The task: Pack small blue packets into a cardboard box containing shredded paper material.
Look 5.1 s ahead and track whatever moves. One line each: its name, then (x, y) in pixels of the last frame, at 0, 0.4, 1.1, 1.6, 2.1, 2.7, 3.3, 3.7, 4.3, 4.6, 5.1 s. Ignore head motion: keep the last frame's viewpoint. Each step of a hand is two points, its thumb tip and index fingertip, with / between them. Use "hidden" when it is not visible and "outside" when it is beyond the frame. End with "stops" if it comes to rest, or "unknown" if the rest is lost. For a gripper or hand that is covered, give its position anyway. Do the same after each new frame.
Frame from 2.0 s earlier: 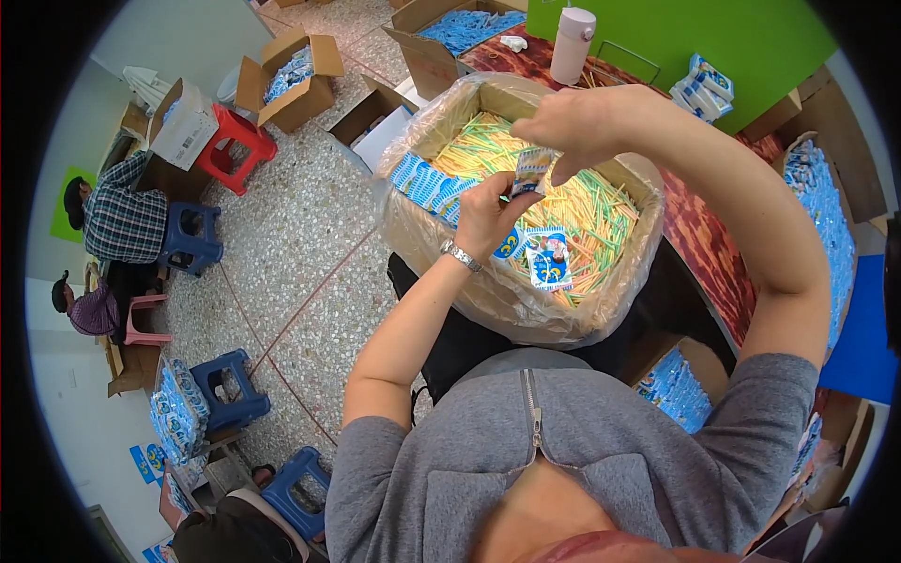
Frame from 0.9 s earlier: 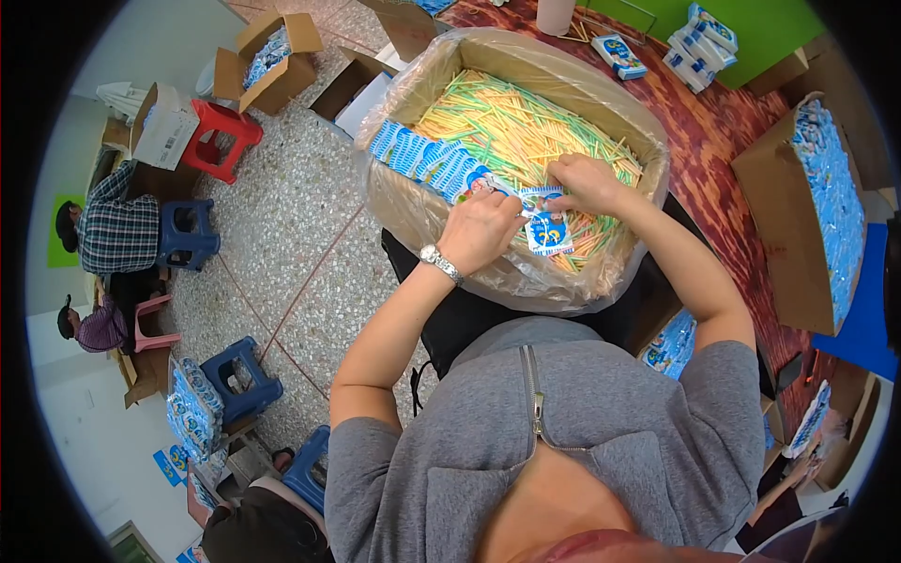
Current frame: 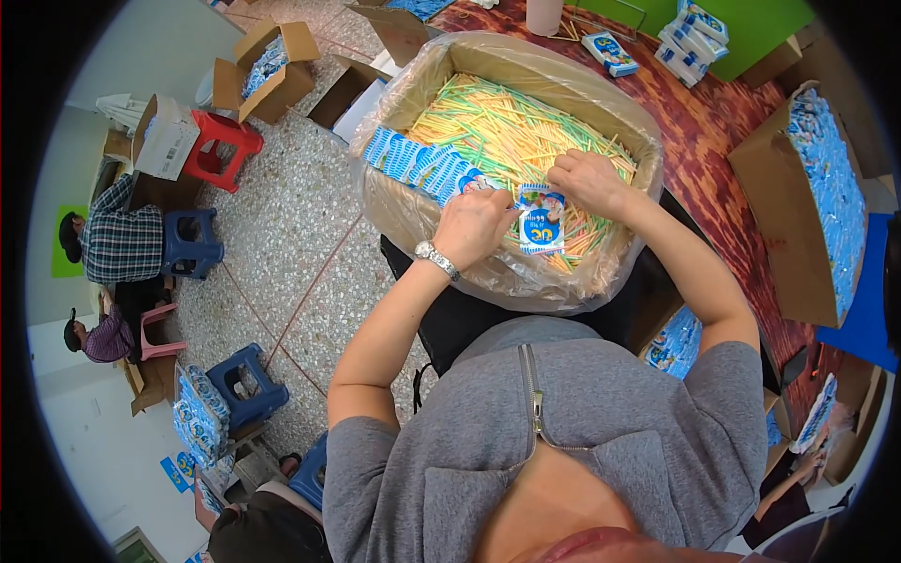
blue and white packet: (541, 218) (542, 210) (548, 201) (515, 163) (508, 166) (510, 165) (508, 163) (513, 151) (509, 147) (511, 155) (504, 155)
bunch of thin colored straws: hidden hidden hidden hidden hidden (553, 144) (564, 112) (537, 114) (528, 133) (536, 142) hidden
left hand: (519, 217)/(502, 211) (527, 208)/(520, 187) (549, 217)/(529, 217) (526, 184)/(506, 195) (517, 185)/(498, 198) (519, 184)/(502, 195) (517, 178)/(500, 186) (514, 169)/(495, 174) (514, 167)/(493, 173) (516, 169)/(498, 166) (513, 180)/(494, 177)
right hand: (560, 188)/(563, 182) (564, 197)/(563, 187) (565, 194)/(560, 183) (562, 129)/(568, 128) (550, 144)/(562, 141) (548, 142)/(564, 142) (559, 121)/(557, 134) (543, 132)/(549, 124) (555, 136)/(559, 124) (554, 145)/(570, 134) (523, 153)/(498, 110)

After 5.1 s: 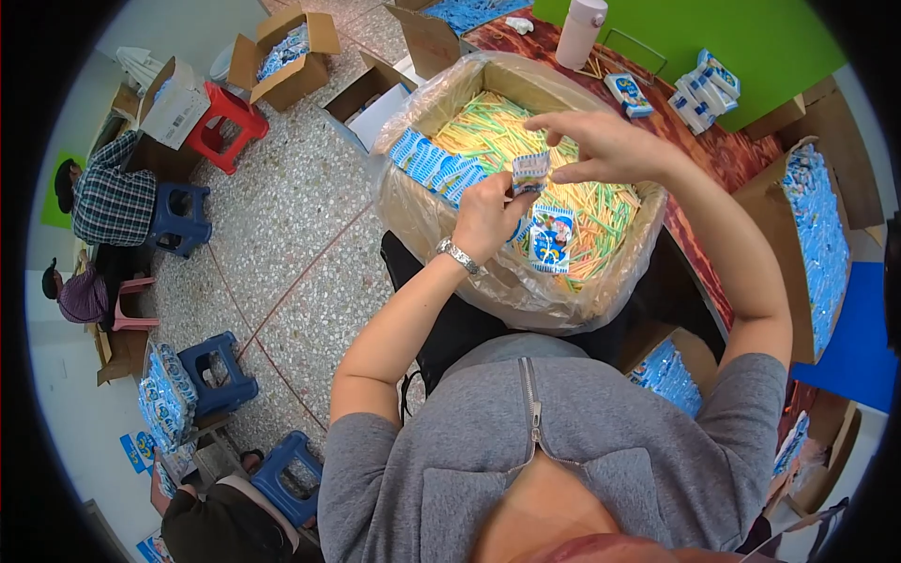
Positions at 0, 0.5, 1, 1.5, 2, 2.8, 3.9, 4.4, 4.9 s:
blue and white packet: (529, 173) (506, 205) (518, 225) stops
blue and white packet: (550, 239) (550, 239) (557, 236) (569, 228) (572, 198) (534, 170) (533, 164) (539, 162) (534, 157)
bunch of thin colored straws: hidden hidden hidden hidden hidden (565, 163) (584, 128) (556, 146) (544, 134)
left hand: (533, 198)/(514, 193) (537, 239)/(533, 229) (533, 228)/(522, 224) (556, 234)/(542, 219) (558, 211)/(555, 212) (538, 201)/(513, 201) (528, 191)/(505, 191) (530, 190)/(507, 184) (530, 189)/(508, 183)
right hand: (552, 174)/(533, 130) (529, 209)/(520, 184) (564, 223)/(569, 211) (580, 222)/(575, 206) (576, 182)/(573, 177) (563, 157)/(566, 158) (581, 133)/(568, 134) (573, 155)/(583, 147) (551, 142)/(549, 121)

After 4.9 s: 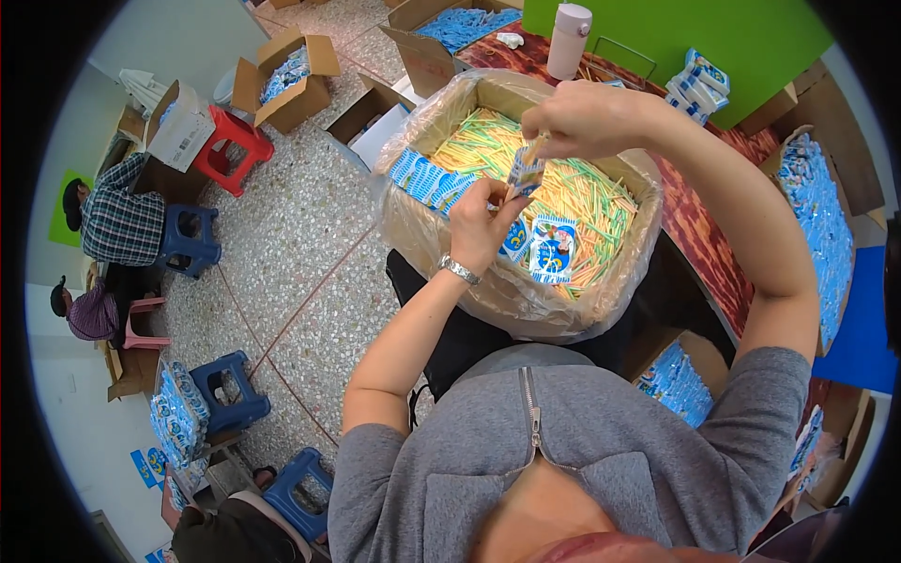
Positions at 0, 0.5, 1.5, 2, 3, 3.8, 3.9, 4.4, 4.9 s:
blue and white packet: (525, 170) (532, 173) (520, 180) (528, 194) (525, 191) (516, 193) (517, 203) (508, 216) (513, 226)
left hand: (526, 202)/(504, 197) (541, 197)/(519, 186) (525, 200)/(507, 203) (531, 214)/(514, 211) (519, 216)/(507, 211) (508, 207)/(496, 215) (507, 209)/(496, 216) (535, 264)/(524, 258) (534, 269)/(522, 261)
right hand: (542, 155)/(539, 135) (534, 169)/(513, 136) (580, 205)/(578, 191) (592, 177)/(584, 158) (543, 158)/(523, 132) (526, 180)/(506, 151) (526, 190)/(507, 163) (530, 209)/(520, 196) (516, 219)/(514, 204)

